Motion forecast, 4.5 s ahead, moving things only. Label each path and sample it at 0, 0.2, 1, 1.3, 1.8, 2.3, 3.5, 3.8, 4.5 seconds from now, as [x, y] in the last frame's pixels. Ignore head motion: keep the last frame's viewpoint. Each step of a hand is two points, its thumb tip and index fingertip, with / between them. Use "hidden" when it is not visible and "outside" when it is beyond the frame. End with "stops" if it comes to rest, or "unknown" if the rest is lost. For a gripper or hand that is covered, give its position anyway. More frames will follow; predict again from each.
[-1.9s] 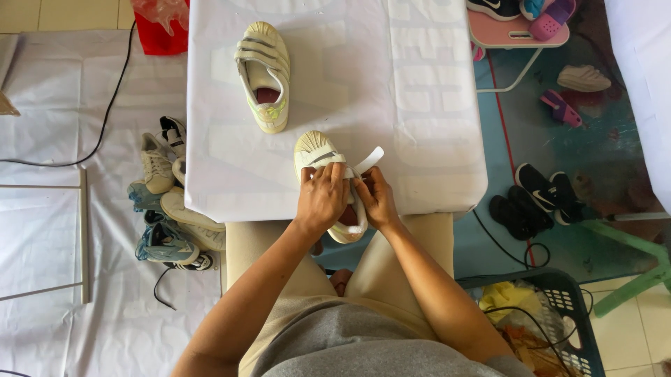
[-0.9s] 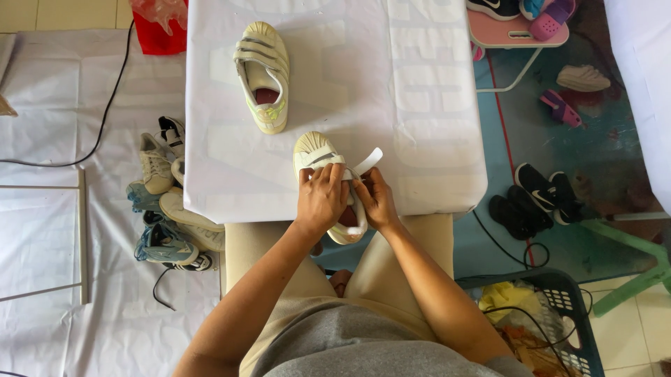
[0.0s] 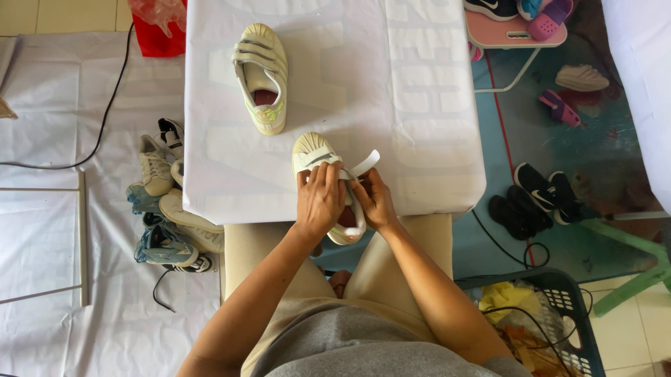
left hand: [340, 179]/[341, 168] [339, 180]/[342, 170] [336, 179]/[343, 151] [337, 178]/[349, 151] [336, 179]/[341, 156] [341, 182]/[342, 175] [341, 184]/[338, 183] [339, 184]/[338, 182] [337, 183]/[339, 169]
right hand: [350, 182]/[354, 178] [350, 183]/[354, 178] [353, 180]/[351, 167] [351, 181]/[351, 166] [350, 182]/[362, 157] [351, 183]/[355, 166] [350, 184]/[354, 172] [350, 184]/[356, 174] [350, 184]/[354, 178]

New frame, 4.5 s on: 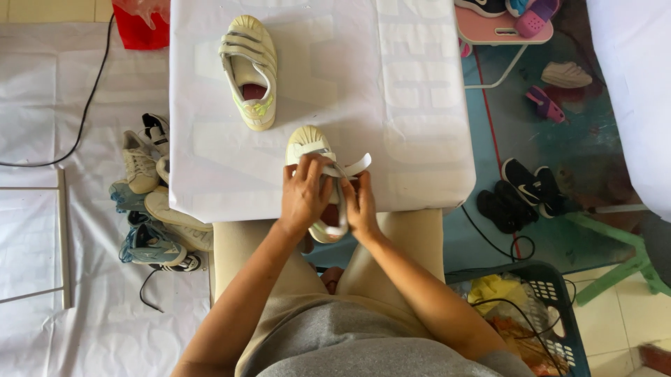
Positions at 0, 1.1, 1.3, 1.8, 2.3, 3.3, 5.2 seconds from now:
left hand: [330, 179]/[332, 164] [322, 195]/[311, 185] [325, 184]/[315, 172] [335, 179]/[331, 175] [321, 183]/[329, 173] [326, 191]/[326, 177] [327, 188]/[328, 175]
right hand: [343, 179]/[346, 173] [336, 195]/[343, 180] [334, 192]/[340, 175] [327, 199]/[340, 176] [328, 200]/[331, 188] [330, 199]/[334, 188] unknown

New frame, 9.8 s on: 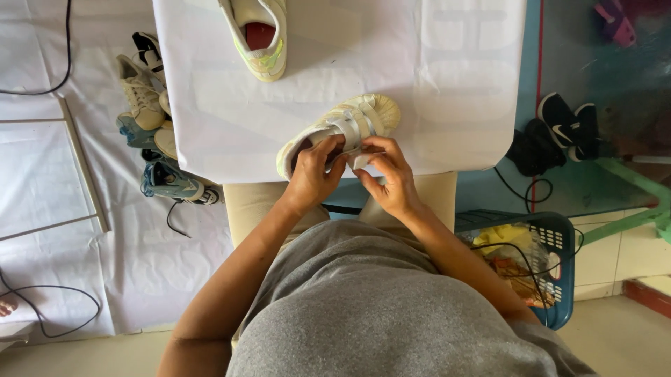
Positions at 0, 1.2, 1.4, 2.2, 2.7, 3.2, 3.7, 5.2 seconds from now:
cream velcro-strap sneaker: [339, 132] [339, 133] [339, 132] [340, 134] [339, 134] [338, 133] [338, 133] [369, 138]
left hand: [344, 157]/[346, 143] [345, 156]/[346, 141] [346, 156]/[346, 141] [347, 157]/[346, 138] [344, 166]/[346, 137] [341, 160]/[341, 135] [346, 161]/[344, 143] [374, 149]/[370, 138]
right hand: [356, 167]/[357, 155] [357, 183]/[366, 164] [352, 184]/[357, 175] [345, 175]/[345, 175] [345, 174]/[347, 180] [347, 178]/[343, 162] [349, 177]/[354, 181] [386, 143]/[400, 129]

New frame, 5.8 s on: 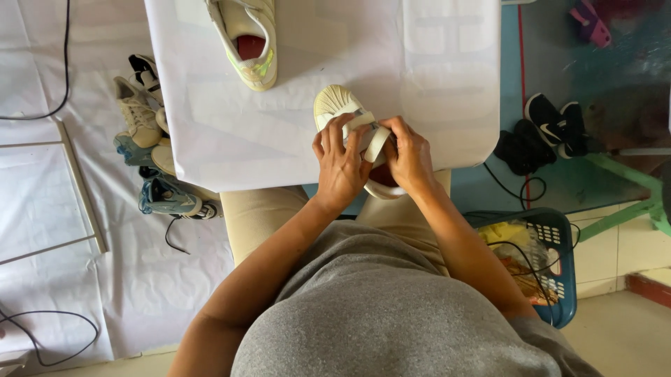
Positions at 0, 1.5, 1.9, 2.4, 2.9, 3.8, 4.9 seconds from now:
left hand: [371, 148]/[366, 134] [343, 169]/[334, 139] [334, 164]/[328, 140] [333, 159]/[327, 137] [336, 151]/[328, 139] [340, 152]/[331, 146] [342, 159]/[332, 154]
right hand: [383, 138]/[380, 126] [384, 141]/[388, 123] [382, 148]/[387, 134] [414, 184]/[408, 176] [345, 228]/[351, 228] [346, 276]/[338, 246] [347, 242]/[350, 233]

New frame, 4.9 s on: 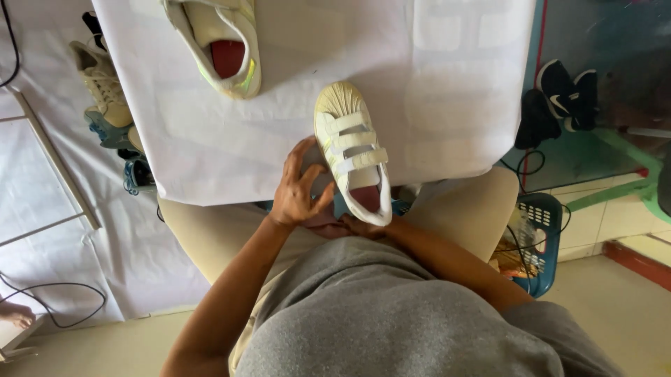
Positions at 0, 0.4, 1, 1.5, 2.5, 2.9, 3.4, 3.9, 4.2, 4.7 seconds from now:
cream velcro-strap sneaker: [353, 151] [353, 151] [353, 151] [353, 151] [352, 155] [354, 168] [354, 167] [354, 159] [355, 159] [350, 162]
left hand: [333, 185]/[323, 175] [333, 188]/[323, 178] [323, 180]/[322, 175] [353, 197]/[352, 182] [349, 182]/[360, 159] [353, 186]/[365, 172] [352, 186]/[359, 174] [363, 175]/[355, 175] [367, 174]/[358, 168] [359, 177]/[361, 165]
right hand: [338, 242]/[341, 229] [340, 234]/[341, 222] [367, 253]/[364, 235] [385, 182]/[397, 154] [378, 171]/[370, 147] [368, 193]/[374, 173] [379, 174]/[383, 157] [376, 177]/[384, 163] [388, 174]/[385, 164] [378, 179]/[383, 162]

